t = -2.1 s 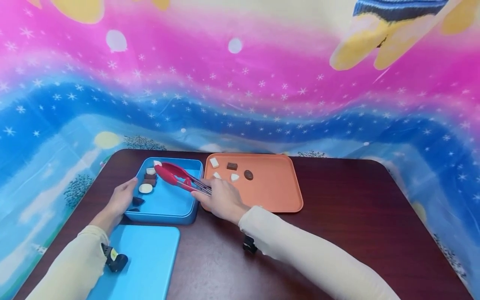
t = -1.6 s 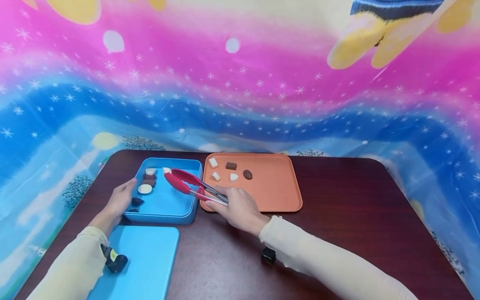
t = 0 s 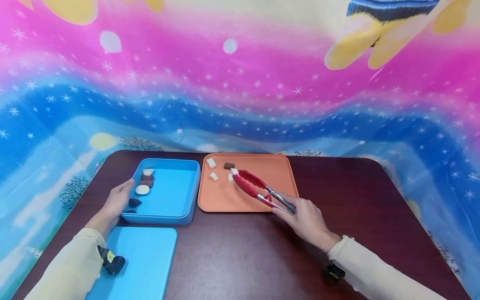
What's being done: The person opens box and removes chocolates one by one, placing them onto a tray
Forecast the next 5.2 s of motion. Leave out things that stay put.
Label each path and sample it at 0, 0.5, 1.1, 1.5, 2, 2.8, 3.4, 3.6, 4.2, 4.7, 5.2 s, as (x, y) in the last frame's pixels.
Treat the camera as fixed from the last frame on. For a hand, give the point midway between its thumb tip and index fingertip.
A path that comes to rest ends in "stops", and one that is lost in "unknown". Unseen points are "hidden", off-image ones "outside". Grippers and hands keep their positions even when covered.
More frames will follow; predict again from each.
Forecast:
red-tipped metal tongs: (264, 193) (276, 188) (278, 177) (277, 175) (282, 166) (214, 189) (183, 186) (182, 184) (179, 185) (176, 186) (175, 186)
small round white chocolate: (235, 172) (246, 165) (251, 160) stops
right hand: (279, 202) (289, 196) (292, 184) (289, 179) (294, 171) (229, 193) (194, 190) (192, 188) (188, 188) (184, 189) (183, 188)

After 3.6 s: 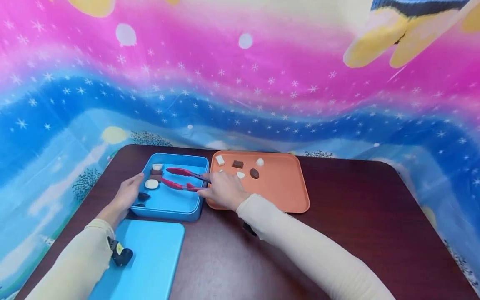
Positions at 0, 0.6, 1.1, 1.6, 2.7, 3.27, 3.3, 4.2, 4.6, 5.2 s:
red-tipped metal tongs: (191, 181) (188, 182) (185, 182) (184, 182) (211, 182) (236, 190) (238, 190) (272, 202) (284, 204) (295, 202)
rectangular brown chocolate: (156, 172) (156, 172) (156, 172) (156, 174) (175, 167) (199, 172) (201, 172) (236, 182) (249, 183) (261, 181)
right hand: (201, 184) (197, 185) (193, 185) (192, 184) (225, 187) (250, 197) (252, 198) (288, 209) (300, 212) (311, 210)

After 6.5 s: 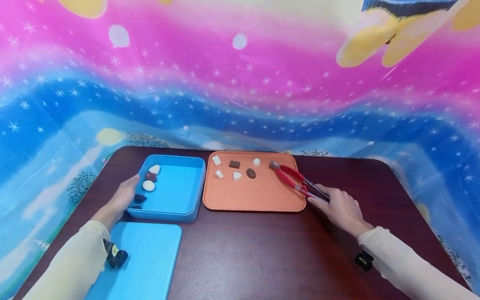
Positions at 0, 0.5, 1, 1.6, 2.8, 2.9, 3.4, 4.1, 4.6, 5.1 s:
red-tipped metal tongs: (301, 184) (303, 182) (289, 181) (251, 189) (183, 193) (181, 195) (170, 199) (169, 200) (166, 201) (180, 194)
round dark chocolate: (137, 207) (137, 207) (137, 207) (137, 207) (137, 207) (137, 207) (137, 207) (137, 207) (135, 205) (147, 193)
right hand: (316, 192) (316, 190) (302, 191) (267, 197) (195, 195) (191, 197) (182, 199) (181, 200) (183, 198) (195, 197)

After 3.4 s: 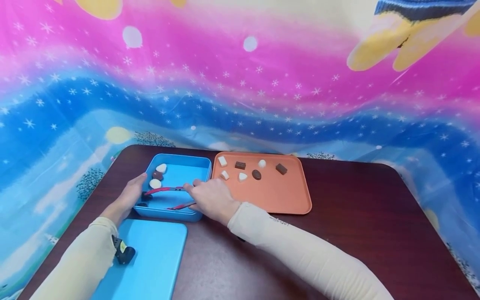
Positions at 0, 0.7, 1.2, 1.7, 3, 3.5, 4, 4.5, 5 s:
red-tipped metal tongs: (177, 197) (176, 199) (173, 199) (186, 193) (210, 192) (224, 193) (241, 196) (259, 200) (263, 205)
round dark chocolate: (143, 204) (143, 204) (142, 203) (154, 192) (175, 180) (187, 178) (205, 178) (224, 182) (230, 191)
right hand: (188, 198) (188, 199) (189, 197) (201, 197) (225, 199) (239, 201) (257, 204) (273, 210) (276, 213)

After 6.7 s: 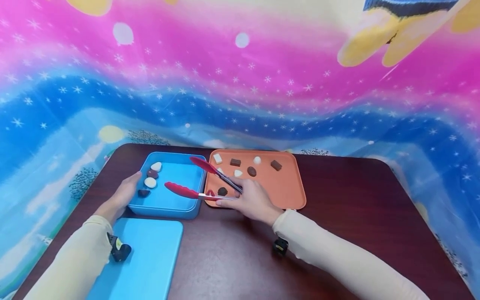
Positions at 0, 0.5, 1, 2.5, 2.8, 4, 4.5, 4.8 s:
red-tipped metal tongs: (208, 183) (193, 176) (188, 172) (179, 172) (177, 172) (184, 176) (193, 179) (199, 183)
teardrop-shaped white chocolate: (156, 167) (156, 167) (156, 167) (156, 167) (156, 167) (156, 165) (164, 166) (169, 169)
right hand: (224, 191) (210, 184) (202, 183) (192, 184) (189, 181) (197, 182) (206, 186) (213, 188)

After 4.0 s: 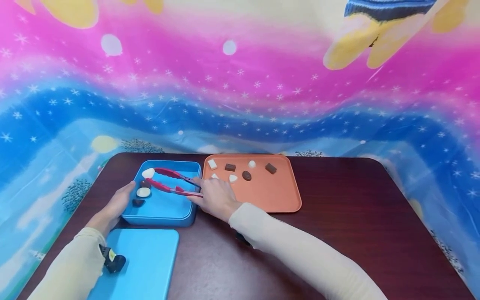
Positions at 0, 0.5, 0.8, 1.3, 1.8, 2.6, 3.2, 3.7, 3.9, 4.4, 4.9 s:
red-tipped metal tongs: (178, 182) (187, 185) (193, 189) (205, 190) (219, 194) (247, 199) (261, 201) (274, 203) (279, 202) (287, 195) (288, 193)
teardrop-shaped white chocolate: (149, 173) (157, 174) (162, 177) (174, 178) (187, 180) (215, 183) (230, 185) (242, 188) (248, 186) (258, 179) (260, 178)
right hand: (191, 188) (200, 192) (207, 194) (219, 196) (235, 202) (261, 207) (277, 209) (290, 212) (295, 210) (301, 203) (303, 201)

